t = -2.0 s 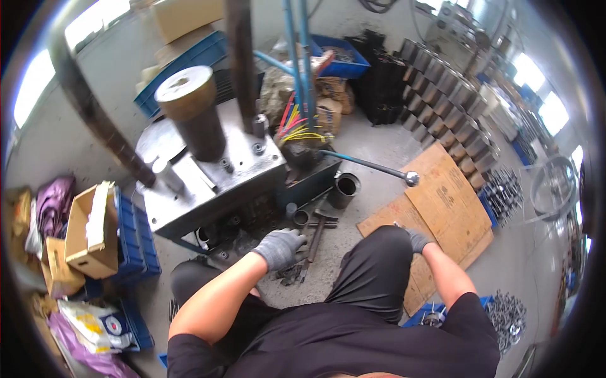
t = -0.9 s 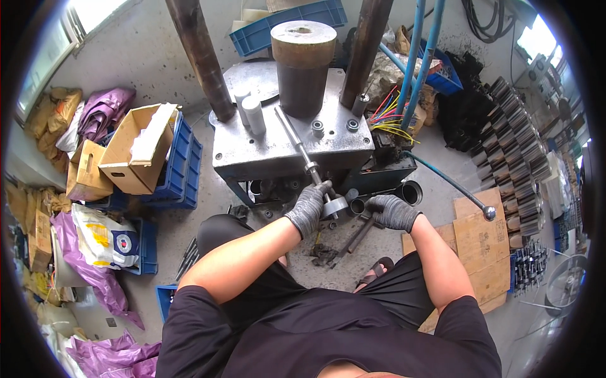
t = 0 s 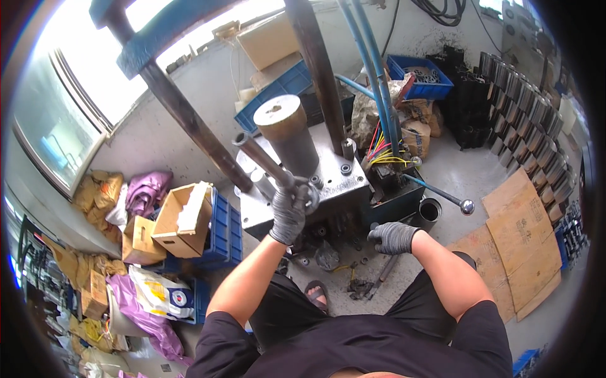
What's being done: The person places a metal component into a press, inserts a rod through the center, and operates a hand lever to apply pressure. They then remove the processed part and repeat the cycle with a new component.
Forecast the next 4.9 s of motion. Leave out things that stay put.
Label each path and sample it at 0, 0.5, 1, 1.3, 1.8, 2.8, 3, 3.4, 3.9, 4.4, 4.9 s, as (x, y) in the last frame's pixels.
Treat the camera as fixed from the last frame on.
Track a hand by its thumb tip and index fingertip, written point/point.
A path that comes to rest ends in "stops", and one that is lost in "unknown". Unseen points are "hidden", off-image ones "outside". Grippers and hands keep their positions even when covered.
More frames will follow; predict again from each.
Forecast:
steel shaft with cylindrical rotor: (307, 196) (267, 108) (276, 105) (276, 104) (282, 104) stops
long steel sleeve tube: (258, 155) (221, 63) (248, 61) (250, 57) (261, 52) (264, 49) (263, 48) (265, 51) (267, 53) stops
blue hand lever with chrome ball: (437, 190) (437, 190) (437, 190) (437, 190) (427, 207) (425, 210) (426, 210) (427, 209) (427, 208) (426, 197) (420, 166)
left hand: (302, 186)/(301, 181) (265, 89)/(260, 82) (274, 89)/(269, 85) (273, 83)/(259, 76) (279, 80)/(267, 79) stops
right hand: (376, 249)/(369, 241) (360, 245)/(354, 242) (372, 252)/(365, 243) (425, 218)/(421, 204) (434, 262)/(444, 252) (434, 251)/(443, 249) (434, 249)/(443, 248) (437, 251)/(442, 248) (439, 254)/(443, 251) (444, 238)/(442, 229) (431, 130)/(428, 122)

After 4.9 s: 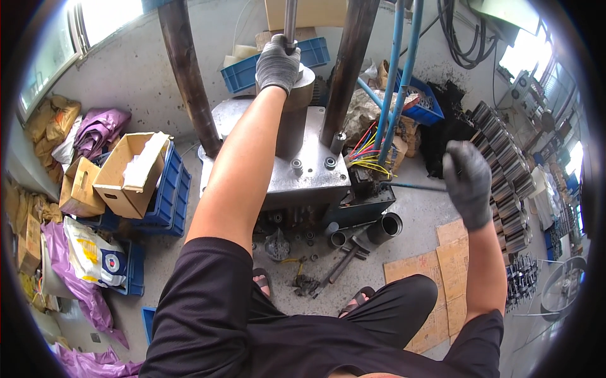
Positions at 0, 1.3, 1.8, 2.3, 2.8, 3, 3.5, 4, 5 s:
long steel sleeve tube: (291, 18) (290, 18) (289, 22) (287, 24) (288, 25) (288, 25) (289, 28) (291, 32) (289, 23)
blue hand lever with chrome ball: (423, 187) (411, 221) (410, 222) (409, 216) (410, 216) (410, 217) (423, 196) (421, 161) (423, 166)
left hand: (300, 49)/(290, 43) (280, 40)/(288, 40) (280, 46)/(288, 45) (279, 47)/(288, 48) (280, 49)/(289, 50) (280, 49)/(290, 50) (277, 48)/(287, 50) (274, 45)/(283, 43) (299, 170)/(297, 158)
right hand: (449, 160)/(451, 152) (412, 265)/(418, 261) (412, 267)/(414, 257) (420, 259)/(420, 254) (421, 258)/(420, 253) (420, 261)/(419, 255) (447, 179)/(448, 170) (434, 97)/(438, 97) (428, 118)/(447, 99)

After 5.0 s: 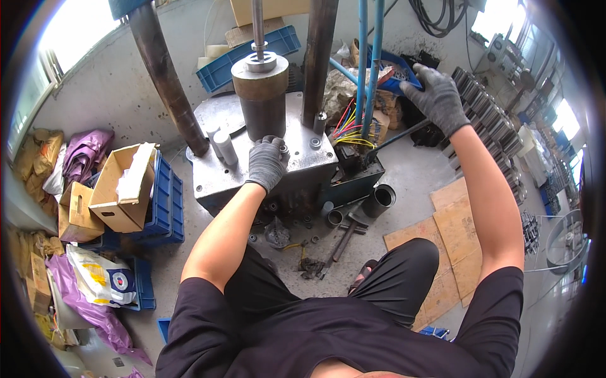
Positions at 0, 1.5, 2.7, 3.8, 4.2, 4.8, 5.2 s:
steel shaft with cylindrical rotor: (260, 61) (260, 61) (247, 49) (254, 44) (263, 38) (271, 38) (273, 38)
long steel sleeve tube: (258, 19) (258, 19) (196, 26) outside outside outside outside
blue hand lever with chrome ball: (405, 133) (416, 176) (416, 176) (404, 129) (405, 135) (403, 165) (402, 168)
left hand: (286, 155)/(282, 144) (278, 127)/(276, 117) (240, 33)/(228, 31) (257, 29)/(250, 24) (274, 12)/(265, 20) stops
right hand: (402, 86)/(419, 67) (318, 183)/(319, 172) (334, 133)/(333, 124) (394, 71)/(410, 70) (406, 85)/(414, 91) (418, 187)/(415, 164) (417, 202)/(411, 187)

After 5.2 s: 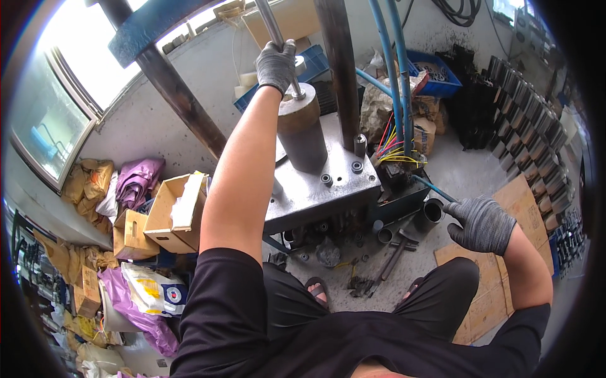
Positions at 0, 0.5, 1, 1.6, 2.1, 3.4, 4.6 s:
steel shaft with cylindrical rotor: (294, 66) (291, 67) (291, 67) (293, 67) (293, 67) (291, 69) (327, 216)
long steel sleeve tube: (268, 19) (266, 20) (265, 19) (268, 24) (268, 25) (268, 31) (295, 180)
blue hand lever with chrome ball: (438, 191) (438, 212) (439, 202) (440, 203) (439, 203) (438, 183) (446, 167)
left hand: (290, 43)/(284, 53) (290, 43)/(285, 53) (290, 41)/(284, 52) (290, 42)/(285, 52) (290, 42)/(284, 52) (288, 43)/(283, 53) (312, 185)/(324, 196)
right hand: (454, 227)/(449, 211) (451, 264)/(454, 261) (456, 247)/(453, 237) (455, 250)/(455, 244) (455, 251)/(455, 246) (459, 179)/(460, 170) (455, 126)/(457, 119)

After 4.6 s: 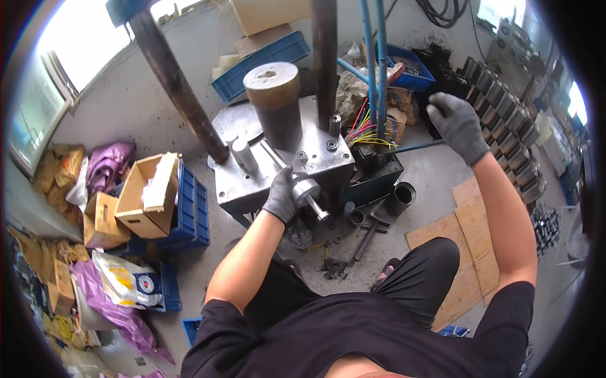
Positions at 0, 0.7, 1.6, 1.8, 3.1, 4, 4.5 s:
steel shaft with cylindrical rotor: (305, 192) (330, 219) (345, 243) (344, 236) (322, 209) (505, 312) outside
blue hand lever with chrome ball: (421, 146) (425, 174) stops
left hand: (290, 161)/(302, 172) (324, 190)/(331, 196) (345, 213)/(345, 203) (336, 219)/(340, 206) (317, 210)/(319, 197) (327, 226)/(333, 222) (332, 241)/(336, 239)
right hand: (431, 107)/(433, 101) (363, 205)/(361, 199) (345, 231)/(332, 224) (339, 225)/(330, 216) (317, 216)/(323, 214) (510, 311)/(519, 303) outside/(466, 372)

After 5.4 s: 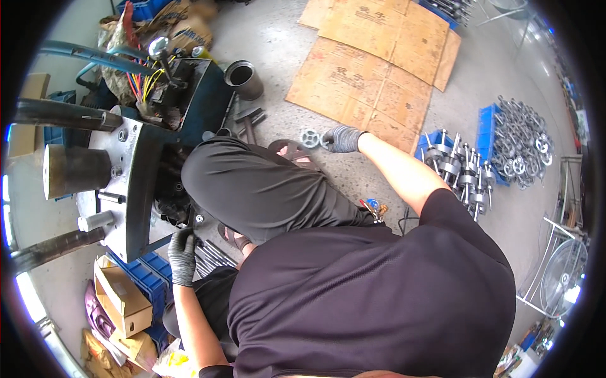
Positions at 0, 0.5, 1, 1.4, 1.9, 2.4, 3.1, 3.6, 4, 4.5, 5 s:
round spoked metal end cap: (310, 139) (311, 140) (321, 138) (281, 86) (138, 194) (125, 240) stops
round spoked metal end cap: (327, 142) (323, 135) (290, 143) (249, 156) (177, 182) (149, 225) (149, 216) (140, 241) stops
thin steel rod: hidden hidden hidden hidden hidden hidden hidden hidden hidden (235, 253) (233, 235)
left hand: (192, 237)/(192, 230) (206, 233)/(205, 226) (200, 219)/(199, 210) (158, 161)/(162, 153) (159, 187)/(158, 177) (137, 235)/(139, 228) (138, 231)/(153, 213) (138, 328)/(134, 313) (234, 279)/(237, 277) (245, 248)/(240, 249) (246, 246)/(245, 248)
right hand: (331, 148)/(327, 140) (325, 149)/(316, 129) (323, 146)/(330, 138) (284, 89)/(286, 83) (175, 194)/(153, 177) (180, 162)/(165, 177) (200, 164)/(190, 165) (209, 145)/(202, 146) (232, 96)/(225, 98) (255, 73)/(252, 73) (245, 85)/(246, 82)

